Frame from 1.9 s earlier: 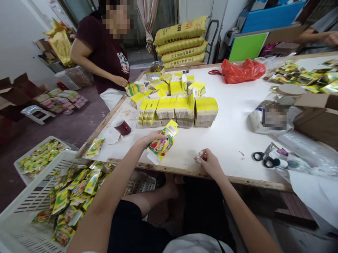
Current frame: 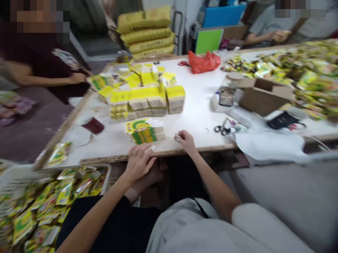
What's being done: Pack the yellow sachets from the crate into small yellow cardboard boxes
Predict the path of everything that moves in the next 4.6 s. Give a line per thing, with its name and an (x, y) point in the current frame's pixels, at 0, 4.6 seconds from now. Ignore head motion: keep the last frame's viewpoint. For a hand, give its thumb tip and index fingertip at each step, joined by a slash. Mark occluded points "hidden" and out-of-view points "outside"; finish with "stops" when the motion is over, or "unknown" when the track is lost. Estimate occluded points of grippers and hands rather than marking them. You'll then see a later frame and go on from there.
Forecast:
left hand: (154, 159)/(155, 149) (150, 187)/(148, 180)

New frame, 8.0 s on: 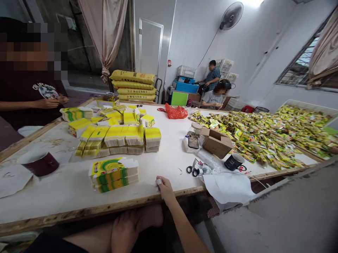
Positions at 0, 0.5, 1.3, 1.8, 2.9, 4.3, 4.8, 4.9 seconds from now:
right hand: (156, 176)/(157, 186) (153, 178)/(155, 188) (152, 180)/(153, 189) (150, 183)/(152, 191) (149, 185)/(148, 190) stops

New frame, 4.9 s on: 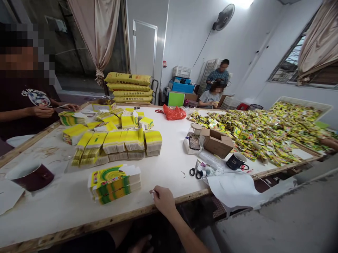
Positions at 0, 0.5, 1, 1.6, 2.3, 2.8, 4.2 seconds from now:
stack of flat yellow cartons: (115, 183) (115, 183) (115, 183) (118, 182) (137, 186) (133, 186) (129, 192)
right hand: (154, 192)/(152, 196) (154, 183)/(157, 178) (143, 175)/(144, 171) (140, 173)/(138, 170) (156, 175)/(155, 173) (151, 172)/(150, 168) outside/(116, 252)

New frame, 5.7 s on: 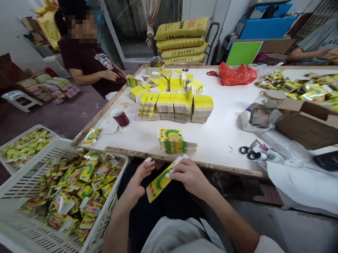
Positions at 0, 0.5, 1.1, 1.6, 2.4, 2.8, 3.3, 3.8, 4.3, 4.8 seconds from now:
small yellow cardboard box: hidden hidden hidden hidden (173, 133) (145, 173) (142, 180) (159, 172) (161, 175) (168, 178)
left hand: (153, 184)/(152, 161) (170, 188)/(162, 173) (162, 184)/(158, 169) (165, 185)/(163, 169) (141, 173)/(144, 170) (139, 174)/(146, 162) (132, 180)/(147, 174) (145, 172)/(148, 168) (170, 187)/(161, 166) (173, 189)/(164, 171)
right hand: (173, 176)/(166, 180) (163, 174)/(157, 169) (168, 179)/(158, 170) (168, 183)/(161, 169) (181, 138)/(183, 135) (162, 182)/(162, 178) (154, 200)/(156, 184) (170, 170)/(166, 169) (171, 173)/(175, 153) (167, 169)/(162, 165)

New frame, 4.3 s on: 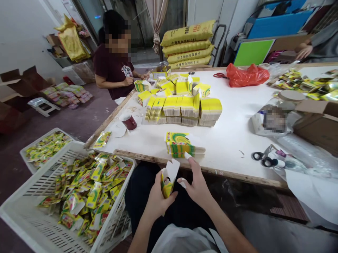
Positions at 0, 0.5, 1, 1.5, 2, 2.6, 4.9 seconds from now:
small yellow cardboard box: (168, 180) (176, 183) (168, 185) (171, 184) (171, 184) hidden hidden
small yellow cardboard box: hidden hidden hidden hidden hidden (180, 138) (156, 174)
left hand: (178, 193)/(169, 171) (181, 195)/(172, 176) (179, 196)/(179, 185) (174, 196)/(167, 178) (174, 195)/(167, 176) (119, 182)/(134, 175) (157, 173)/(158, 176)
right hand: (179, 178)/(182, 158) (175, 175)/(169, 170) (174, 192)/(164, 178) (184, 184)/(174, 180) (178, 190)/(173, 183) (190, 144)/(189, 140) (163, 187)/(164, 172)

